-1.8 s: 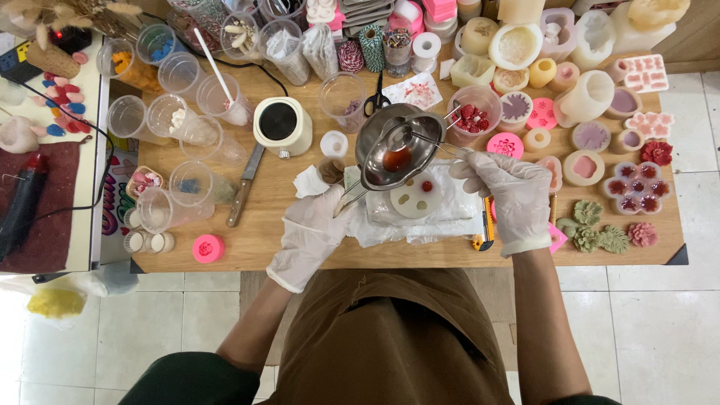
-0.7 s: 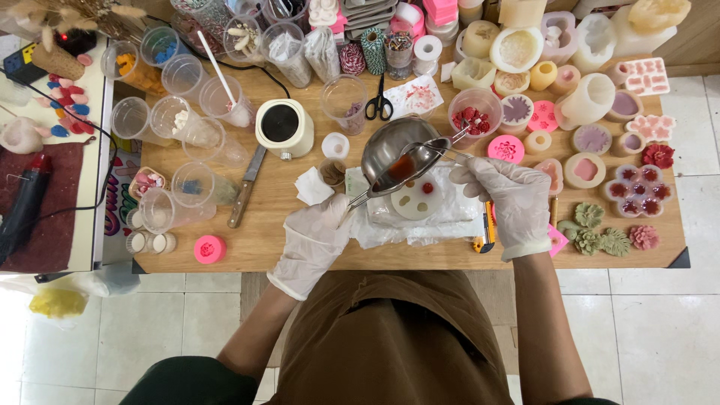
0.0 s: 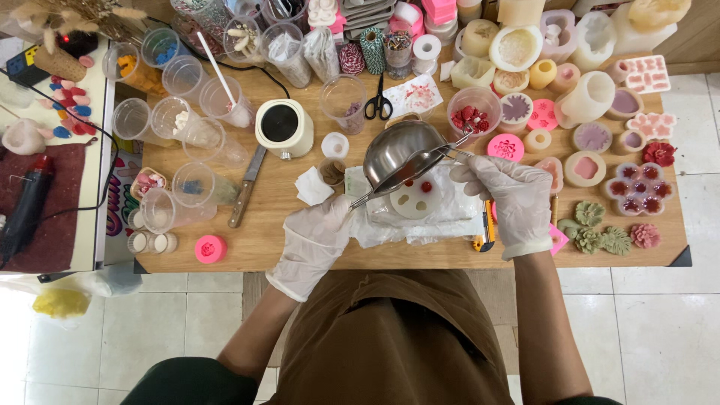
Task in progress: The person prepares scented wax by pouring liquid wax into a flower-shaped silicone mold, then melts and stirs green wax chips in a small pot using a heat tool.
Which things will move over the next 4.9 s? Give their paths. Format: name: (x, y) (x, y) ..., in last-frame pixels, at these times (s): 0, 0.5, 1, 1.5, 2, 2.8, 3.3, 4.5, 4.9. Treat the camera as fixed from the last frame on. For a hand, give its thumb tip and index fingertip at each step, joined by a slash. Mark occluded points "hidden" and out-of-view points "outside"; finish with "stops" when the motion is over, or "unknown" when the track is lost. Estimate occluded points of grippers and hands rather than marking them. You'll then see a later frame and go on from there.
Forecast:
metal spoon: (447, 158) (450, 159) (452, 161) (453, 162) (449, 166) (450, 169) (448, 174) (449, 179) (458, 176)
right hand: (478, 162)/(465, 165) (478, 163)/(465, 165) (480, 165)/(466, 166) (482, 166)/(467, 167) (459, 180)/(461, 172) (465, 182)/(463, 175) (467, 190)/(465, 182) (467, 192)/(460, 192) (473, 192)/(467, 183)

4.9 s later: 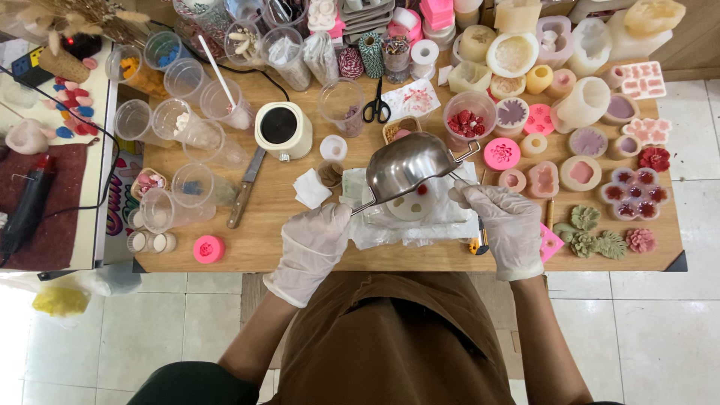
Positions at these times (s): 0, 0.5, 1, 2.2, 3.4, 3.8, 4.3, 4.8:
small steel melting pot: (408, 164) (377, 147) (331, 162) (263, 126) stops
metal spoon: (456, 178) (425, 146) (370, 171) (269, 123) (269, 123) hidden hidden hidden
round white silicone mold: (409, 204) (409, 204) (409, 204) (409, 204) (383, 193) (296, 201) (254, 224) (241, 223)
left hand: (340, 221)/(340, 218) (349, 209)/(328, 218) (321, 227)/(311, 229) (266, 176)/(246, 166) (268, 216)/(247, 186) (194, 228)/(166, 204) (112, 298)/(76, 283) (100, 312)/(62, 297)
right hand: (470, 193)/(464, 185) (470, 176)/(459, 168) (385, 166)/(385, 170) (400, 227)/(448, 182) (359, 214)/(403, 173) (281, 225)/(306, 175) (244, 246)/(255, 205) (233, 246)/(240, 202)

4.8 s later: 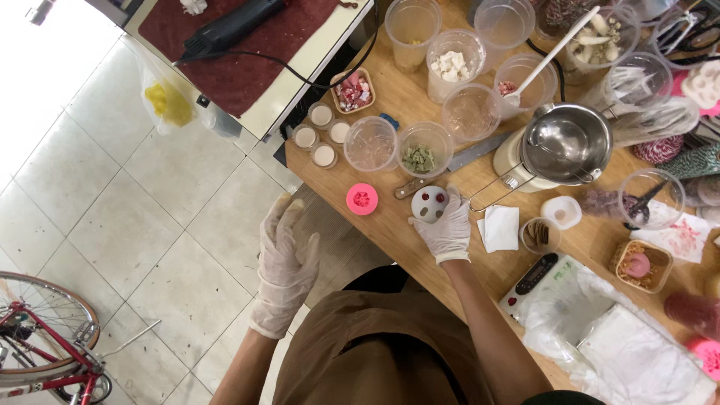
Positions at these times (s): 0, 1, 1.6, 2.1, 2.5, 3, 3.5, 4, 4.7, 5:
empty clear plastic cup: (370, 144) (370, 144) (371, 122) (392, 99) (384, 79) stops
clear plastic cup for green wax chips: (424, 151) (424, 151) (424, 151) (424, 151) (410, 164) (472, 126) (544, 74) (558, 74) (441, 74) (396, 130)
left hand: (314, 238)/(300, 203) (391, 219)/(377, 172) (357, 144)/(377, 60) (381, 119)/(418, 69) (384, 139)/(409, 70) (471, 173)/(509, 40) (580, 122)/(624, 121) (578, 136)/(614, 138) (450, 129)/(425, 19) (408, 162)/(379, 102)
right hand: (410, 220)/(452, 187) (470, 256)/(469, 241) (438, 212)/(449, 199) (421, 177)/(432, 184) (425, 170)/(423, 177) (543, 181)/(539, 179) (605, 202)/(602, 206) (625, 210)/(612, 208) (522, 216)/(514, 216) (493, 229)/(490, 231)

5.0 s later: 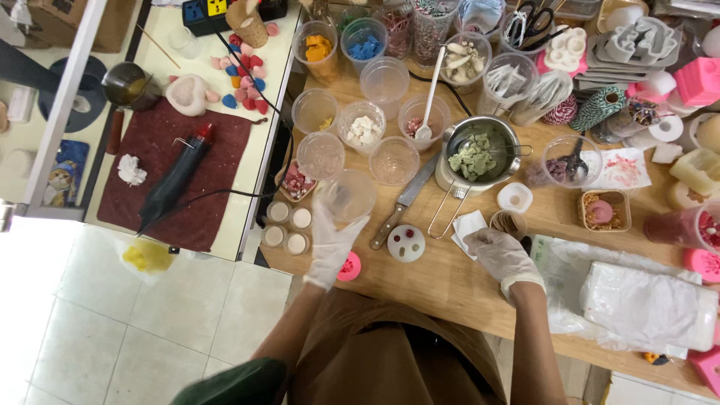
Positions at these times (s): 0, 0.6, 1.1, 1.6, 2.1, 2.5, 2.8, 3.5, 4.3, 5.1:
small steel melting pot: (480, 152) (480, 152) (480, 152) (469, 164) (475, 162) (474, 166) (472, 165) (479, 168) stops
metal spoon: hidden hidden hidden hidden (499, 167) (494, 177) (484, 182) hidden hidden hidden
left hand: (369, 218)/(323, 180) (364, 231)/(310, 193) (395, 235)/(375, 193) (461, 252)/(443, 204) (439, 232)/(434, 202) (427, 228)/(430, 197) (424, 227)/(429, 193) (428, 235)/(430, 194) (187, 187)/(138, 160) (163, 188)/(169, 158)
right hand: (467, 242)/(467, 243) (457, 203)/(457, 205) (454, 199)/(452, 204) (485, 208)/(484, 207) (502, 163)/(506, 167) (502, 189)/(503, 186) (492, 196)/(495, 190) (508, 192)/(507, 177) (415, 163)/(421, 154) (173, 208)/(111, 127)

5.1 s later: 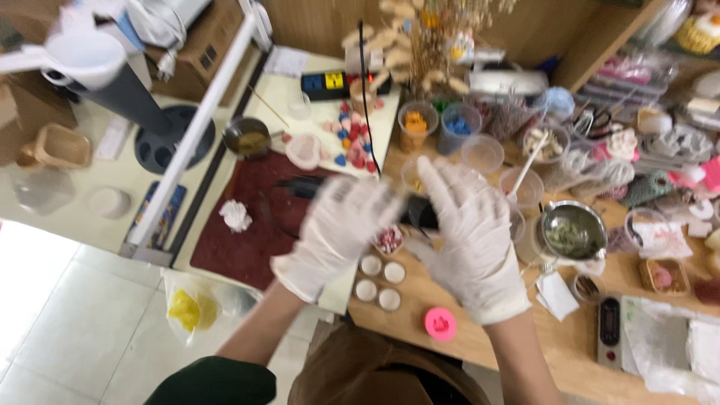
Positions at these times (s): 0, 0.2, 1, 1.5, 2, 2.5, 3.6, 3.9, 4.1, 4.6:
black heat gun with red tip: (366, 202) (388, 220) (477, 241) (580, 245) (573, 200) (562, 200) (551, 194) (557, 202) stops
left hand: (373, 220)/(398, 194) (407, 239)/(430, 215) (448, 214)/(469, 191) (539, 197)/(571, 183) (568, 186)/(545, 170) (555, 192)/(527, 173) (544, 189)/(505, 167) (546, 192)/(513, 168) (551, 193)/(525, 169) (548, 195)/(533, 174)
right hand: (413, 236)/(434, 165) (413, 248)/(430, 174) (478, 281)/(484, 271) (621, 265)/(588, 248) (620, 257)/(604, 241) (615, 230)/(613, 222) (603, 234)/(600, 230) (601, 233)/(601, 236) (609, 234)/(606, 229) (605, 242)/(596, 223)

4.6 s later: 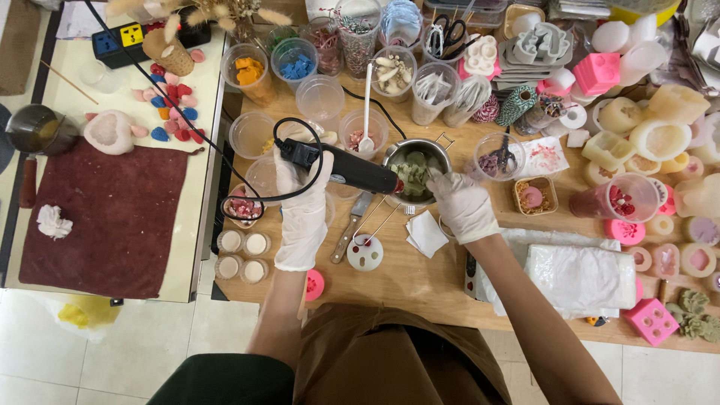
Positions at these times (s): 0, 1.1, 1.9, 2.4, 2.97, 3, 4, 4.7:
metal spoon: (428, 174) (427, 168) (418, 183) (428, 181) (418, 186) (419, 186) (426, 185) (431, 178)
left hand: (329, 157)/(307, 135) (317, 151)/(293, 131) (319, 156)/(295, 135) (321, 155)/(297, 133) (324, 155)/(299, 134) (324, 155)/(298, 133) (323, 155)/(307, 136) (329, 158)/(306, 136)
right hand: (440, 187)/(429, 167) (433, 173)/(434, 170) (425, 192)/(422, 188) (444, 175)/(437, 178) (427, 196)/(421, 191) (427, 195)/(422, 190) (435, 191)/(430, 189) (438, 184)/(444, 185)

